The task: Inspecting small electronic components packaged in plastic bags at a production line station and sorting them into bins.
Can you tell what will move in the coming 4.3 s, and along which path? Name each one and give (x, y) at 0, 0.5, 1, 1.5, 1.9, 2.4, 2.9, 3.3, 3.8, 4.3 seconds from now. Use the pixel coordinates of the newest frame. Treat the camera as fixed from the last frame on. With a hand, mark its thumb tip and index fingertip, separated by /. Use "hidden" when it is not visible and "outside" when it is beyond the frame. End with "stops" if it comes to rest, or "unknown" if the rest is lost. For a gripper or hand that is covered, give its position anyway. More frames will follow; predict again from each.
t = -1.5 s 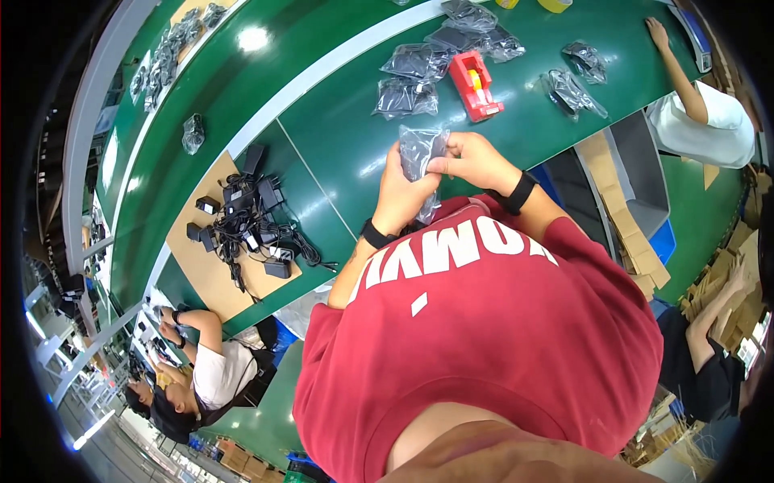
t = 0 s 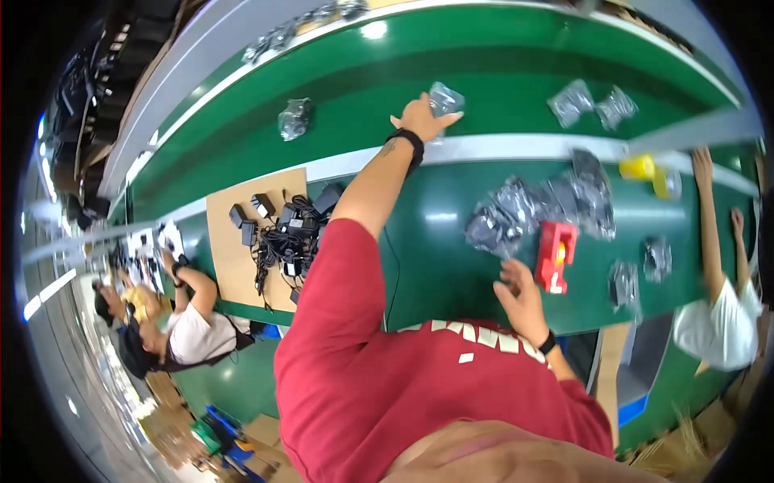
black adapter in clear plastic bag: (445, 101) (475, 121) (475, 121) (475, 121) (475, 121) (475, 121) (475, 121) (475, 121) (475, 121) hidden
black adapter in clear plastic bag: (294, 118) (362, 166) (456, 239) (454, 271) (470, 266) (461, 263) (458, 284) (460, 282) (462, 285) (466, 284)
left hand: (456, 114)/(435, 104) (307, 108)/(300, 102) (456, 243)/(462, 204) (445, 288)/(447, 242) (456, 279)/(443, 249) (468, 304)/(441, 245) (449, 333)/(467, 281) (455, 325)/(454, 266) (459, 324)/(450, 268) (468, 313)/(446, 269)
right hand: (498, 287)/(511, 261) (494, 278)/(495, 265) (475, 236)/(479, 240) (470, 275)/(473, 275) (485, 274)/(477, 276) (475, 289)/(479, 284) (481, 278)/(479, 279) (564, 258)/(574, 259) (553, 292)/(558, 296) (469, 313)/(481, 308)

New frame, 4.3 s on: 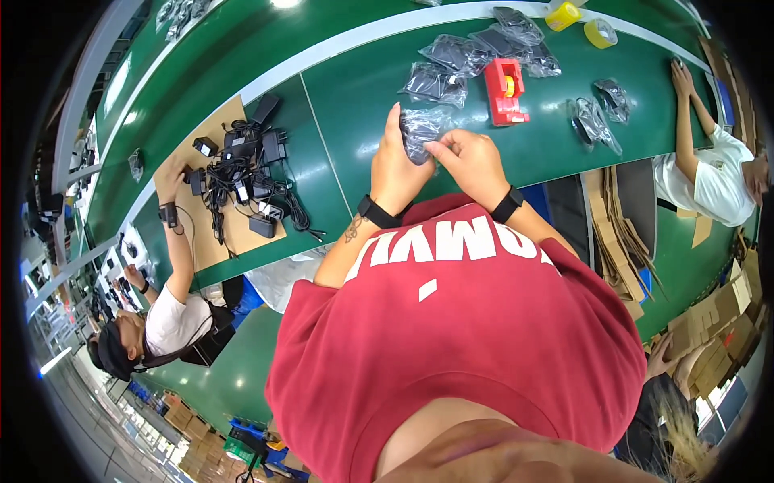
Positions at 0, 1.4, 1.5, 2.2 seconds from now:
left hand: (432, 153)/(393, 106) (416, 145)/(434, 136) (412, 142)/(434, 138) (380, 133)/(430, 140)
right hand: (433, 147)/(445, 143) (424, 133)/(431, 122) (421, 133)/(429, 120) (430, 139)/(415, 125)

